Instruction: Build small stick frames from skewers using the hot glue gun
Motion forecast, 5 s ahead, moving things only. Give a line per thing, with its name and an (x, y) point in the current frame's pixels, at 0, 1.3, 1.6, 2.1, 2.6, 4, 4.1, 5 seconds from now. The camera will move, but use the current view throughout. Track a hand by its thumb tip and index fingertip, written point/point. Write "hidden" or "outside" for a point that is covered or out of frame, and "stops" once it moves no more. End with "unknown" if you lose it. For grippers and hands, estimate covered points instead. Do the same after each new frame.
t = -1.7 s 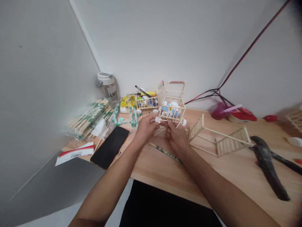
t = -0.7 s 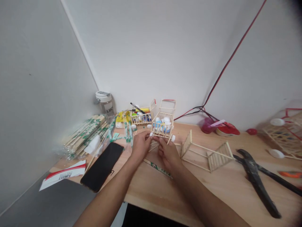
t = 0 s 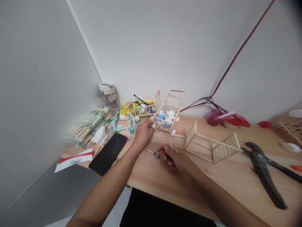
short wooden stick: (171, 143) (176, 148) (167, 146) (168, 146) (178, 139) (189, 136) (185, 132) (168, 115)
left hand: (154, 129)/(155, 126) (157, 123)/(159, 119) (154, 124)/(158, 116) (156, 126)/(159, 118) (158, 144)/(161, 142) (157, 123)/(159, 122) (158, 123)/(159, 123) (157, 124)/(159, 120)
right hand: (164, 144)/(159, 151) (167, 147)/(161, 152) (166, 148)/(162, 155) (171, 144)/(165, 155) (178, 141)/(174, 146) (190, 138)/(183, 140) (184, 136)/(180, 136) (170, 119)/(174, 119)

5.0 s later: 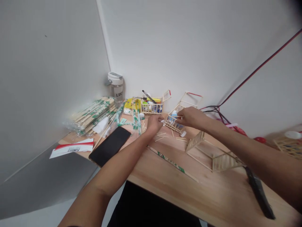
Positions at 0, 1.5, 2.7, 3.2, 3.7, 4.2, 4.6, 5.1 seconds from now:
short wooden stick: (176, 117) (173, 114) (171, 113) (172, 113) stops

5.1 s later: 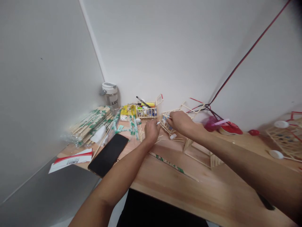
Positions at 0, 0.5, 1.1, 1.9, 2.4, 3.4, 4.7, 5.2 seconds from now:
left hand: (158, 125)/(159, 126) (158, 123)/(158, 125) (158, 126)/(159, 120) (161, 127)/(165, 128) (166, 131)/(170, 128) (165, 145)/(168, 141) (158, 121)/(159, 122) (159, 123)/(162, 121)
right hand: (170, 119)/(171, 121) (170, 119)/(171, 121) (172, 119)/(174, 121) (172, 116)/(175, 117) (172, 115)/(175, 116) (169, 119)/(172, 118) (171, 119)/(175, 121) (174, 118)/(177, 120)

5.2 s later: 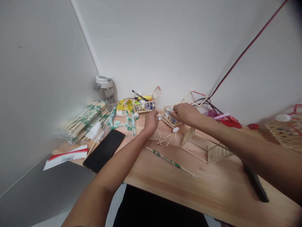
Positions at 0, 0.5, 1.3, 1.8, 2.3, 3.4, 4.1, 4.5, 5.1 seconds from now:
short wooden stick: (171, 110) (170, 110) (169, 109) hidden hidden (190, 172) (177, 159) (171, 159) (172, 151)
green-printed clear chopstick wrapper: (166, 159) (166, 159) (166, 159) (166, 159) (166, 159) (171, 165) (162, 159) (158, 159) (154, 164)
left hand: (157, 118)/(159, 116) (159, 119)/(161, 119) (160, 117)/(162, 118) (154, 116)/(158, 115) (153, 116)/(156, 117) (163, 161)/(163, 161) (163, 167)/(160, 167) (158, 167)/(155, 170) (151, 175)/(155, 181)
right hand: (172, 113)/(175, 114) (171, 112)/(175, 114) (170, 111)/(174, 112) (165, 112)/(169, 112) (160, 110)/(169, 111) (188, 164)/(185, 166) (174, 147)/(175, 155) (167, 145)/(169, 150) (166, 141)/(172, 151)

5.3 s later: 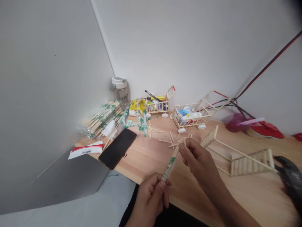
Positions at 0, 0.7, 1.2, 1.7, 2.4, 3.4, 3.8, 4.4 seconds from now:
short wooden stick: (185, 144) (171, 159) (212, 165) (252, 174) hidden (183, 148) (179, 150) (182, 154)
green-printed clear chopstick wrapper: (169, 166) (163, 167) (143, 140) (126, 117) hidden hidden hidden hidden
bamboo chopstick: hidden hidden (182, 169) (217, 217) (174, 160) (156, 142) (153, 136) (154, 134)
bamboo chopstick: hidden hidden (191, 171) (220, 218) (177, 161) (180, 150) (176, 143) (186, 142)
left hand: (166, 179)/(171, 187) (167, 171)/(167, 181) unknown
right hand: (180, 144)/(187, 157) (170, 161)/(175, 174) (194, 159)/(189, 173) (233, 165)/(225, 182) unknown

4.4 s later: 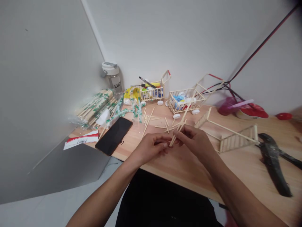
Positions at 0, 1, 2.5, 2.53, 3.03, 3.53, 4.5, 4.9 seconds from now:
short wooden stick: (176, 136) (171, 145) (172, 145) (172, 144) hidden hidden hidden hidden
bamboo chopstick: (180, 125) (172, 129) (174, 128) (175, 128) (175, 128) (189, 141) (205, 140) (202, 140)
large black cutting pliers: (272, 158) (272, 158) (272, 158) (272, 158) (272, 158) (275, 156) (240, 165) (221, 170)
left hand: (169, 146)/(174, 141) (168, 135)/(170, 132) (176, 130)/(177, 131) (176, 129)/(177, 130) (178, 130)/(177, 131) (191, 145)/(191, 149) (201, 150)/(200, 155) (198, 151)/(196, 157)
right hand: (173, 132)/(177, 139) (168, 140)/(171, 148) (169, 139)/(173, 148) (169, 139)/(173, 148) (202, 166)/(199, 168) (273, 169)/(287, 161) unknown

